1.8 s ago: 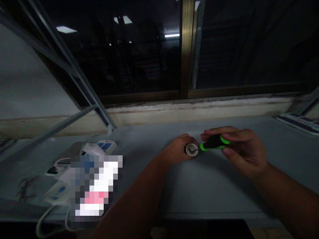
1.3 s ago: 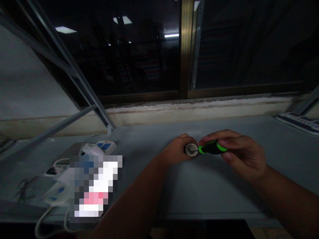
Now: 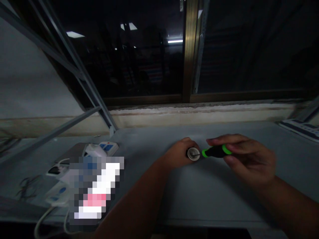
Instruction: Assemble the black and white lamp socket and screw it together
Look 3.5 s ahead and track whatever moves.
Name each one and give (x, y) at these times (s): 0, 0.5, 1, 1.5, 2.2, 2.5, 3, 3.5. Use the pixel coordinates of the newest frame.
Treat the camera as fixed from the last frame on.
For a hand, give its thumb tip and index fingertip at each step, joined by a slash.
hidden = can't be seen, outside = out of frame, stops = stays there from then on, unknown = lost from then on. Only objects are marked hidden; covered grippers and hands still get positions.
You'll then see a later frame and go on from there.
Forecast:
right hand: (221, 160)/(227, 152) (221, 158)/(234, 154) (227, 162)/(232, 151) (227, 162)/(227, 151) (220, 158)/(235, 152) (226, 157)/(228, 150) (225, 159)/(226, 151) (226, 160)/(230, 151)

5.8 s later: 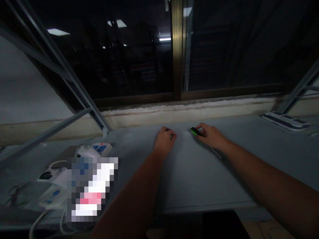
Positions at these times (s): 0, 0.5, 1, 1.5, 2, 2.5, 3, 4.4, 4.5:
black and white lamp socket: hidden (181, 139) (182, 137) (180, 138) (179, 140) (182, 138) (184, 139) (188, 140) (189, 141)
right hand: (196, 137)/(196, 131) (192, 137)/(191, 132) (187, 138)/(188, 139) (194, 132)/(195, 139) (193, 133)/(189, 134) (191, 136)/(191, 134) (190, 139)/(188, 139) (192, 141)/(188, 134) (192, 141)/(189, 131)

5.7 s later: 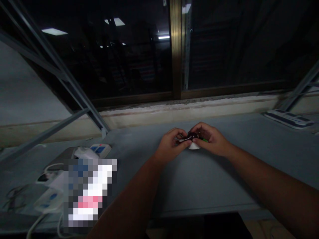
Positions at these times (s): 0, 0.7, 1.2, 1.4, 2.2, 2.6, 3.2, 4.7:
green and black screwdriver: (204, 140) (204, 140) (204, 140) (204, 140) (203, 138) (210, 124) (208, 119) (191, 122)
black and white lamp socket: (193, 141) (193, 140) (192, 139) (189, 142) (186, 148) (184, 147) (184, 146) (185, 149)
left hand: (192, 143)/(187, 138) (191, 142)/(187, 138) (190, 140)/(183, 131) (187, 137)/(184, 132) (190, 146)/(185, 142) (190, 148)/(188, 143) (191, 150)/(191, 145) (191, 152)/(192, 147)
right hand: (193, 140)/(193, 135) (192, 140)/(193, 134) (193, 141)/(192, 133) (192, 145)/(190, 136) (196, 137)/(195, 132) (206, 119)/(208, 118) (207, 122)/(219, 101) (201, 111)/(204, 107)

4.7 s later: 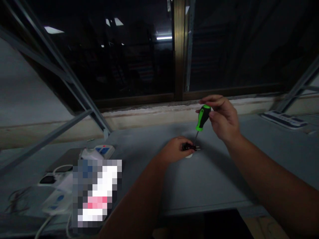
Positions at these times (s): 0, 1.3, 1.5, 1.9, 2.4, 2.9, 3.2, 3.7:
right hand: (207, 113)/(208, 109) (197, 118)/(204, 113) (201, 116)/(202, 112) (200, 115)/(205, 112) (197, 116)/(207, 113) (196, 118)/(206, 114) (202, 117)/(205, 111) (199, 121)/(208, 105)

